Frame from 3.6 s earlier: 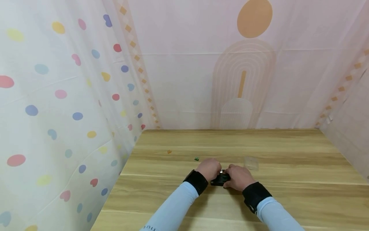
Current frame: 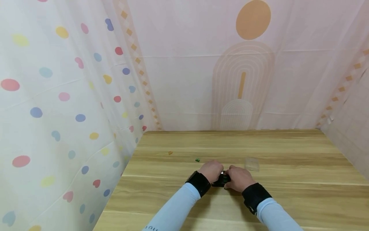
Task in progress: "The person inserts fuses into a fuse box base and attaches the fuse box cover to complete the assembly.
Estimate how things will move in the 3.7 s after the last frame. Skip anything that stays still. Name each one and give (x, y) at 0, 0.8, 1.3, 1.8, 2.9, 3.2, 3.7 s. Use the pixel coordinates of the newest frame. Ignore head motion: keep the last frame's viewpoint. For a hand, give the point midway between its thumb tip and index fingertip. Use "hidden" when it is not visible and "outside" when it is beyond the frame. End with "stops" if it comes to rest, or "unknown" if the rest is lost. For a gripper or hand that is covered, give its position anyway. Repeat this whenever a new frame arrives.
left hand: (209, 173) (209, 174) (209, 175) (206, 170) (194, 163) (192, 163) (191, 162)

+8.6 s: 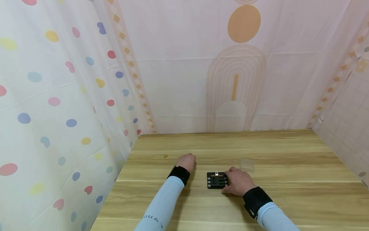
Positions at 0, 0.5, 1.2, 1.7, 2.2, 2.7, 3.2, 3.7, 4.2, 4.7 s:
green blade fuse: hidden hidden hidden hidden (199, 162) (203, 164) (207, 164) (210, 167) (212, 171) hidden
left hand: (185, 164) (185, 164) (184, 165) (184, 164) (190, 163) (194, 165) (198, 165) (201, 167) (203, 170) (204, 174)

